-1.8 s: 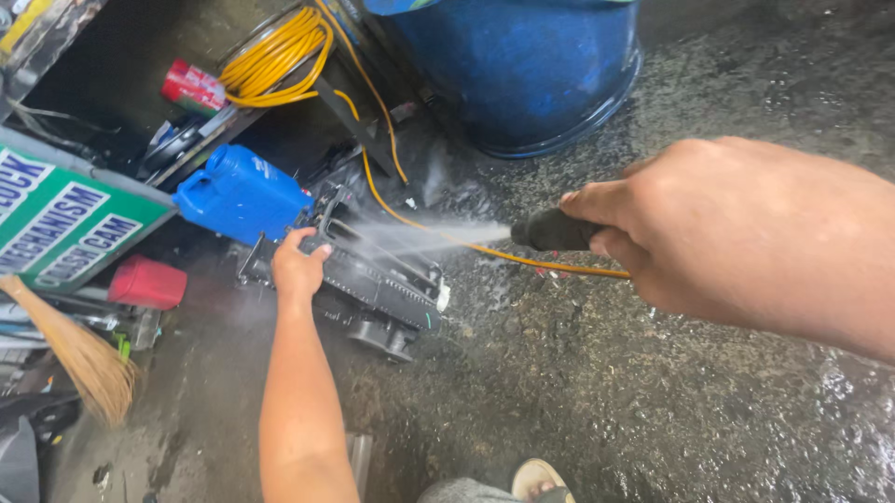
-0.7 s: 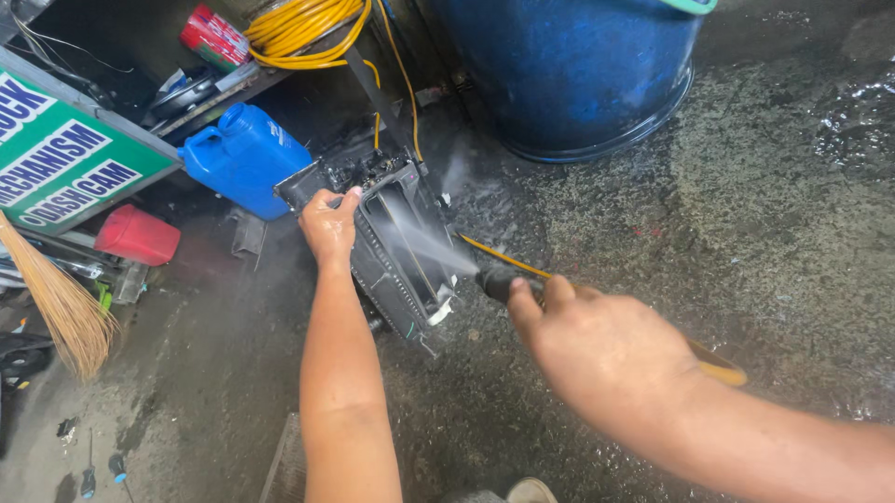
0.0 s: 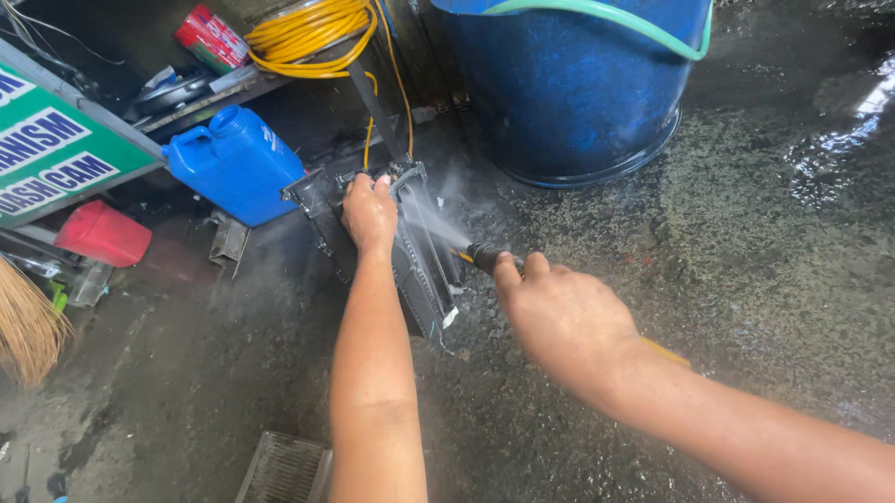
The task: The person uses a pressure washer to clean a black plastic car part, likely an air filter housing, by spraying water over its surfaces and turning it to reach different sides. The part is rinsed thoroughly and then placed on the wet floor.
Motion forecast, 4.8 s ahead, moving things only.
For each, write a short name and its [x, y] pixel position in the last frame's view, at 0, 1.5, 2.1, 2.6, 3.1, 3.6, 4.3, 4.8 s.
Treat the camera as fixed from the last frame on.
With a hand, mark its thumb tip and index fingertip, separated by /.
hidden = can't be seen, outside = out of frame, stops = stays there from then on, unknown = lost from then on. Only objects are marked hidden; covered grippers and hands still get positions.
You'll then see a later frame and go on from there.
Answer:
black pressure washer nozzle on yellow hose: [488, 260] [477, 217] [564, 295] [579, 323] [567, 336] [509, 357] [608, 340] [492, 299]
black plastic housing with white gear: [403, 251] [366, 270] [357, 264] [353, 264] [347, 271] [357, 265] [358, 268] [371, 258]
left hand: [386, 179]/[374, 186] [317, 202]/[311, 217] [289, 213]/[287, 235] [281, 213]/[276, 234] [275, 215]/[269, 226] [320, 216]/[293, 202] [319, 238]/[303, 219] [329, 217]/[302, 206]
right hand: [544, 308]/[513, 251] [515, 245]/[512, 218] [619, 307]/[593, 292] [626, 346]/[607, 317] [610, 371]/[594, 325] [604, 437]/[547, 348] [674, 382]/[634, 337] [580, 372]/[523, 288]

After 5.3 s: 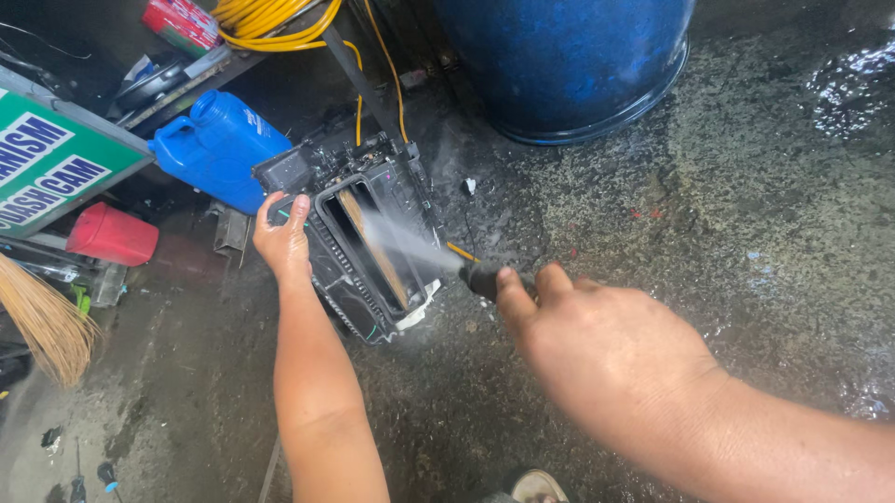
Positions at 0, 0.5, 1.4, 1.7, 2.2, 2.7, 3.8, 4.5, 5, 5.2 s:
black pressure washer nozzle on yellow hose: [485, 281] [539, 285] [591, 205] [643, 54] [603, 4] [564, 105] [771, 307] [664, 329] [691, 351] [686, 329]
black plastic housing with white gear: [358, 240] [350, 243] [337, 250] [342, 259] [370, 250] [374, 236] [376, 234] [382, 254] [371, 291] [365, 292]
left hand: [307, 197]/[284, 194] [289, 211]/[267, 208] [265, 249]/[251, 244] [284, 253]/[268, 246] [334, 233]/[320, 215] [340, 192]/[329, 188] [292, 196]/[274, 222] [289, 265]/[284, 292] [331, 316]/[294, 344] [360, 301]/[332, 297]
right hand: [566, 336]/[518, 270] [616, 329]/[573, 279] [645, 233]/[637, 206] [689, 86]/[664, 44] [700, 21]/outside [639, 111]/[620, 50] [795, 338]/[807, 318] [741, 387]/[686, 327] [733, 388]/[705, 336] [740, 373]/[718, 318]

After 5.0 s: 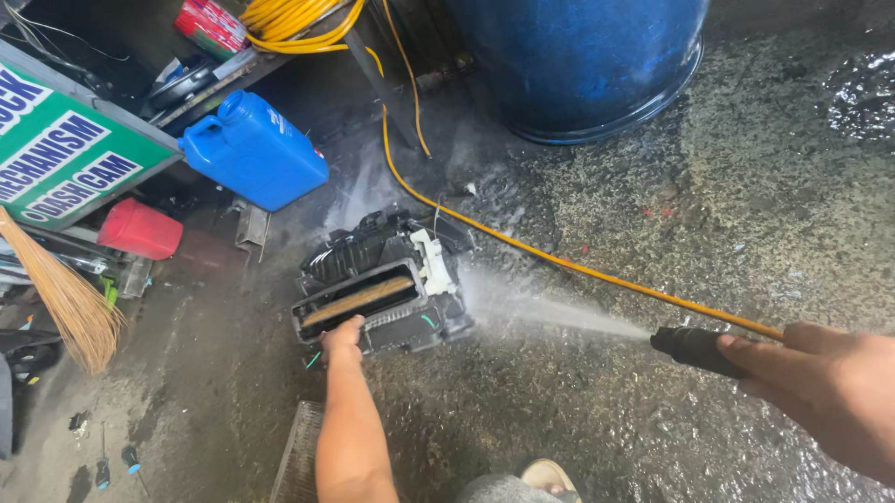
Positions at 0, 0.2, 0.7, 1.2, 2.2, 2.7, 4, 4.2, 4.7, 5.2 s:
black pressure washer nozzle on yellow hose: [699, 349] [695, 327] [710, 343] [713, 348] [669, 327] [753, 329] [572, 305] [555, 292] [526, 297] [515, 304]
black plastic housing with white gear: [383, 286] [377, 287] [377, 287] [370, 297] [374, 293] [374, 261] [376, 249] [380, 251] [378, 254] [372, 255]
left hand: [343, 311]/[308, 337] [373, 296]/[345, 292] [460, 284]/[420, 240] [400, 272]/[388, 268] [407, 261]/[406, 258] [315, 233]/[316, 226] [293, 248]/[301, 243] [296, 246]/[305, 240] [291, 250]/[299, 245] [287, 255]/[296, 254]
right hand: [741, 387]/[714, 334] [748, 371]/[728, 316] [762, 388]/[741, 332] [773, 398]/[742, 340] [725, 379]/[703, 323] [783, 322]/[768, 313] [616, 340]/[595, 299] [580, 316]/[563, 285] [551, 320]/[535, 294] [538, 326]/[530, 307]

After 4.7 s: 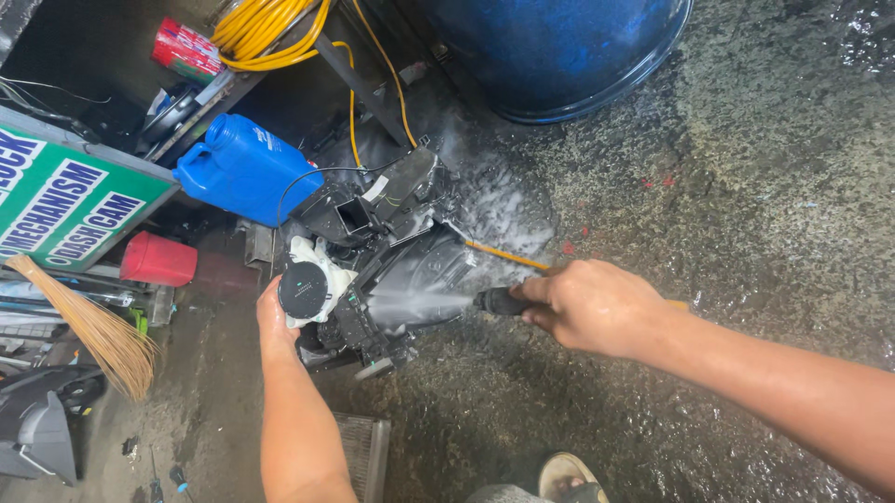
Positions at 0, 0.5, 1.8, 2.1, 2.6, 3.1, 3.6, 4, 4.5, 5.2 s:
black pressure washer nozzle on yellow hose: [502, 300] [498, 306] [504, 298] [495, 311] [497, 308] [493, 293] [492, 297] [477, 287] [494, 300] [554, 340]
black plastic housing with white gear: [371, 265] [365, 268] [364, 267] [363, 264] [361, 265] [358, 267] [359, 269] [359, 266] [367, 270] [344, 300]
left hand: [284, 276]/[292, 270] [281, 281]/[291, 278] [278, 276]/[286, 272] [275, 277]/[284, 271] [274, 274]/[280, 268] [277, 280]/[278, 277] [276, 282]/[280, 277] [278, 276]/[281, 274] [283, 281]/[291, 277] [253, 332]/[268, 326]
right hand: [528, 323]/[512, 295] [524, 326]/[514, 306] [522, 321]/[518, 301] [516, 331]/[510, 309] [516, 326]/[510, 306] [510, 313]/[506, 295] [508, 316]/[505, 297] [493, 309]/[490, 291] [506, 324]/[505, 305] [580, 357]/[564, 335]

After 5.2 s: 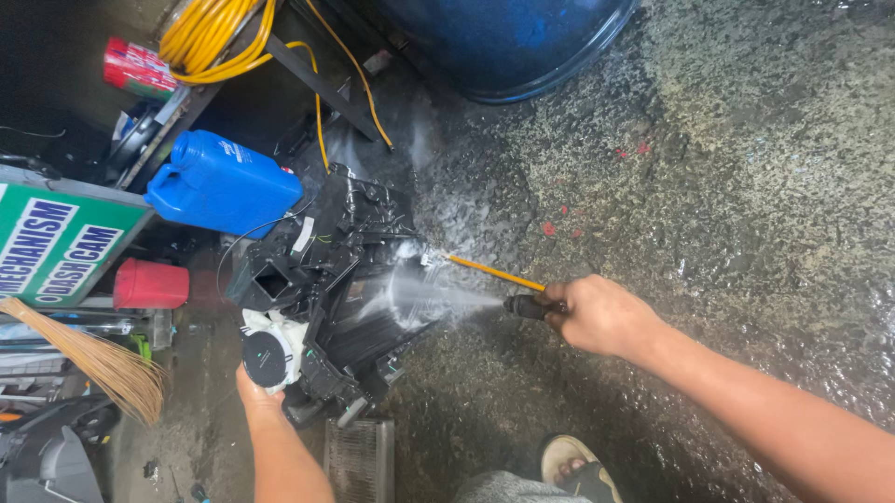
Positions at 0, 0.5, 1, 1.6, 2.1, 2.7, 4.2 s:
black pressure washer nozzle on yellow hose: [530, 306] [513, 316] [534, 317] [472, 325] [482, 318] [472, 355] [485, 326]
black plastic housing with white gear: [333, 296] [338, 305] [336, 310] [350, 305] [349, 303] stops
right hand: [557, 319]/[540, 300] [541, 346]/[530, 319] [558, 338]/[549, 313] [511, 340]/[497, 325] [514, 335]/[498, 319] [506, 377]/[483, 352] [512, 348]/[497, 328]

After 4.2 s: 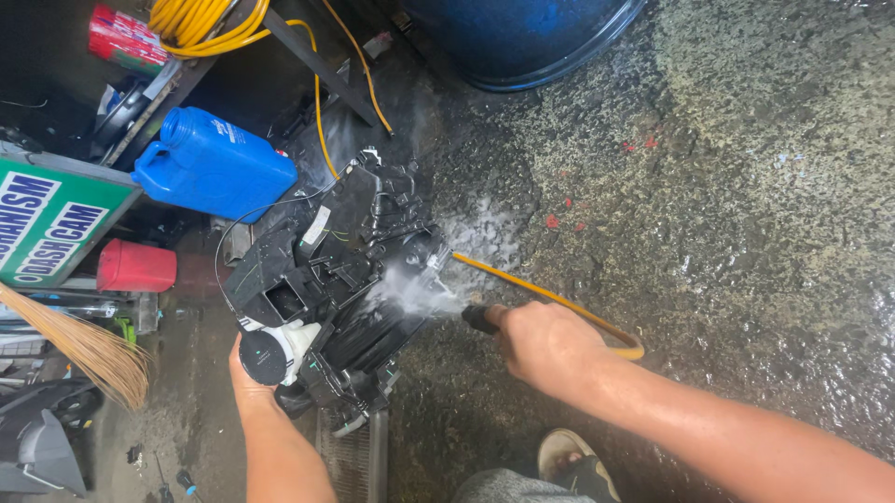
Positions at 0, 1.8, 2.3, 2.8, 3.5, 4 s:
black pressure washer nozzle on yellow hose: [481, 319] hidden [862, 229] outside hidden hidden
black plastic housing with white gear: [336, 286] [297, 357] stops
left hand: [245, 327]/[261, 320] [221, 325]/[221, 322] unknown

